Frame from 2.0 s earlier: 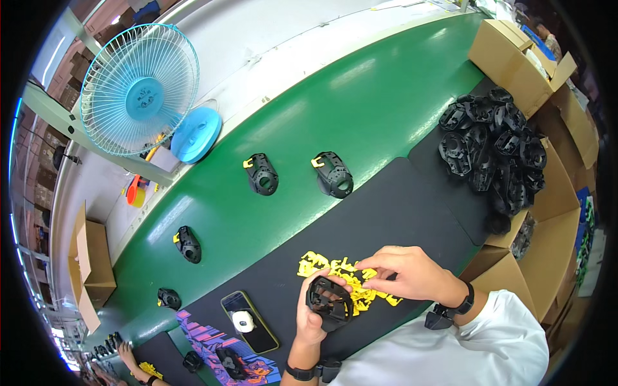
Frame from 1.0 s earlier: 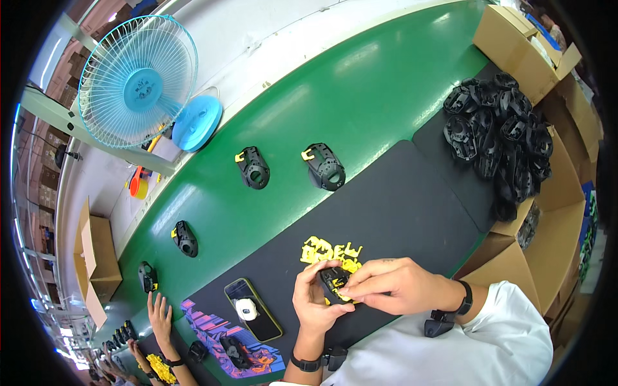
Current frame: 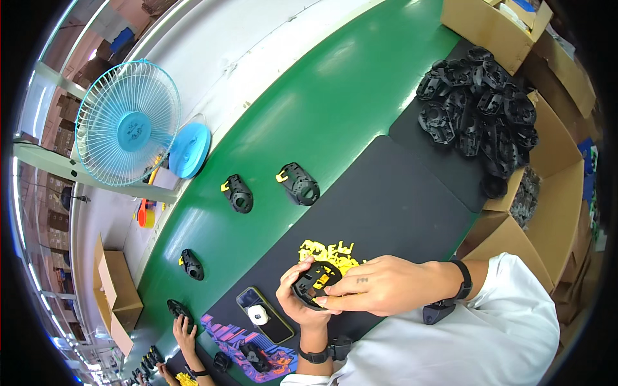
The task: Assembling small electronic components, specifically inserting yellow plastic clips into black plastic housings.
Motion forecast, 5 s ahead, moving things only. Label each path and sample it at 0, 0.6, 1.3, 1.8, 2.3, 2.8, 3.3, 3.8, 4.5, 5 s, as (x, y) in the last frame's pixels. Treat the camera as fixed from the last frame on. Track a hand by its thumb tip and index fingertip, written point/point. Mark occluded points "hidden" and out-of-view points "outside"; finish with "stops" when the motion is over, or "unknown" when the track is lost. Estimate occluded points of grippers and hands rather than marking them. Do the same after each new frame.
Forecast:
black plastic housing: (316, 285) (399, 194) (364, 174) (289, 189) stops
black plastic housing: (436, 124) (436, 124) (436, 124) (448, 125) (400, 272) (377, 318) (355, 303) (347, 275) (341, 291) (339, 273)
yellow plastic clip: (322, 281) (384, 197) (346, 168) (270, 181) stops
yellow plastic clip: hidden hidden hidden hidden hidden hidden (368, 234) (365, 238) (347, 239) (341, 278)
left hand: (350, 310)/(295, 274) (302, 288)/(298, 270) (309, 290)/(311, 285) (319, 288)/(321, 284) (345, 305)/(353, 275) (379, 327)/(387, 293) (343, 317)/(351, 276) (343, 289)/(330, 253) (331, 303)/(324, 269) (359, 286)/(329, 253)
right hand: (353, 303)/(324, 302) (380, 232)/(363, 214) (371, 210)/(369, 207) (452, 143)/(449, 121) (397, 265)/(384, 266) (367, 249)/(360, 242) (375, 233)/(367, 227) (373, 236)/(366, 232) (355, 243)/(350, 234) (356, 284)/(349, 281)

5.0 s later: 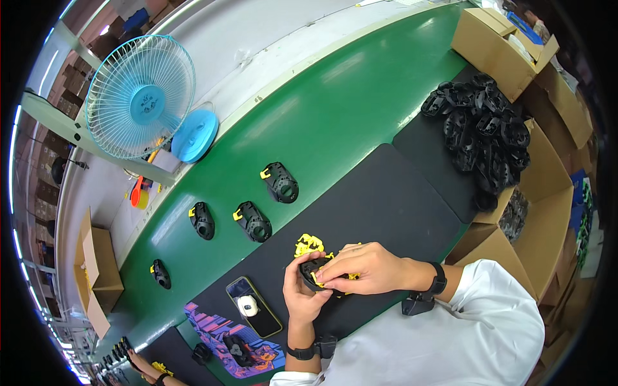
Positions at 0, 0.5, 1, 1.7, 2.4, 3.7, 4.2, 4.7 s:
black plastic housing: (315, 274) (316, 275) (315, 278) (307, 275) (319, 262) (330, 145) stops
yellow plastic clip: (317, 278) (322, 278) (321, 280) (325, 275) (329, 264) (315, 136) stops
left hand: (334, 289)/(307, 254) (337, 288)/(307, 255) (339, 290)/(305, 256) (341, 288)/(291, 267) (323, 271)/(314, 237) (303, 280)/(304, 275) (317, 268)/(316, 263) (342, 254)/(344, 239)
right hand: (330, 287)/(324, 283) (338, 285)/(330, 279) (342, 289)/(327, 286) (347, 287)/(323, 291) (345, 283)/(327, 277) (380, 127)/(380, 102) unknown

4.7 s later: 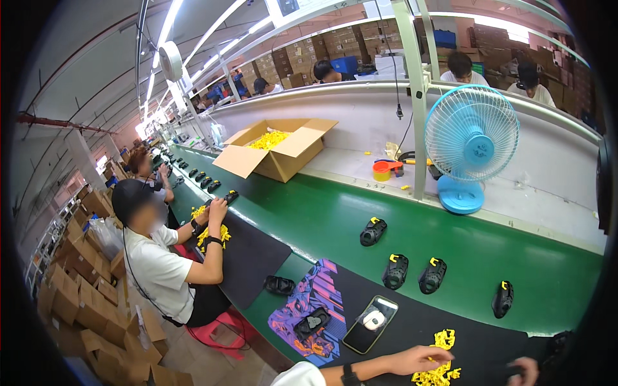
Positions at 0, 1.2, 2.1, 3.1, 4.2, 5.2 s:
black plastic housing: hidden (428, 370) (435, 367) (429, 370) (458, 362) (470, 356)
yellow plastic clip: hidden (464, 375) (475, 371) (471, 371) (462, 367) (473, 358)
left hand: (438, 362)/(447, 357) (429, 360)/(448, 354) (436, 356)/(452, 354) (425, 364)/(442, 360) (444, 381)/(461, 347) (460, 375)/(471, 341)

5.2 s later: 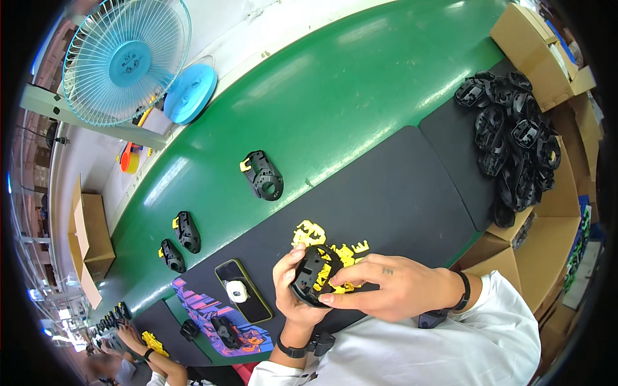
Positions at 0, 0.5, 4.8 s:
black plastic housing: (316, 276) (323, 273) (264, 149)
yellow plastic clip: (323, 276) (325, 273) (243, 146)
left hand: (338, 292)/(291, 268) (350, 284)/(298, 261) outside
right hand: (356, 298)/(327, 300) (361, 296)/(334, 295) (483, 152)/(481, 123)

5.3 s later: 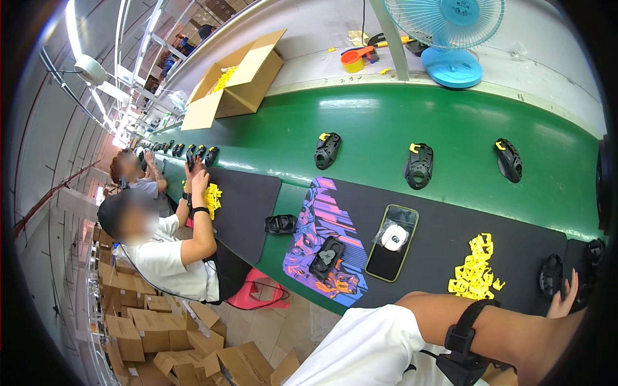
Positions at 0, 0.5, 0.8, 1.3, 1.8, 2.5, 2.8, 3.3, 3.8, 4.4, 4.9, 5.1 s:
black plastic housing: (550, 276) (550, 276) (559, 264) (528, 275) (446, 279) (477, 284) (477, 282) (521, 279) (520, 278) (515, 274) (510, 277) (513, 272)
yellow plastic clip: hidden hidden hidden hidden (496, 283) (502, 296) (497, 290) (492, 309) (525, 272) (513, 281) (517, 282) (510, 293)
right hand: (561, 295)/(575, 271) (551, 296)/(565, 273) (544, 293)/(560, 272) (519, 285)/(530, 264) (493, 295)/(498, 282) (501, 302)/(507, 285) (490, 301)/(497, 288) (487, 313)/(492, 313) (539, 289)/(548, 271) (507, 306)/(513, 297) (504, 312)/(508, 303) (503, 316)/(508, 304)

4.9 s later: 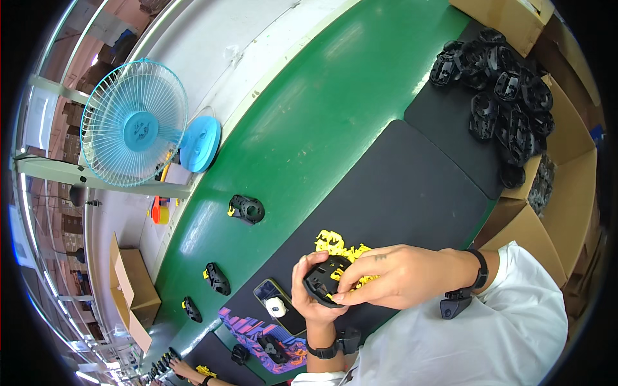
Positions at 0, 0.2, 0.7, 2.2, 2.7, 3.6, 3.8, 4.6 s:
black plastic housing: (326, 281) (317, 282) (333, 270) (279, 161) stops
black plastic housing: hidden hidden hidden (514, 132) (374, 251) (352, 292) (368, 286) (369, 264)
yellow plastic clip: (338, 276) (338, 293) (334, 281) (277, 174) stops
yellow plastic clip: hidden hidden hidden hidden hidden (404, 238) (398, 245) (374, 270)
left hand: (355, 290)/(298, 255) (339, 289)/(286, 267) (337, 287)/(313, 238) (311, 285)/(309, 282) (358, 313)/(335, 258) (332, 305)/(334, 253) (355, 304)/(354, 248) (390, 279)/(359, 244)
right hand: (361, 299)/(343, 303) (365, 301)/(338, 308) (365, 287)/(341, 293) (504, 147)/(513, 119) (409, 258)/(390, 228) (407, 246)/(396, 237) (406, 246)/(402, 240) (391, 272)/(382, 267)

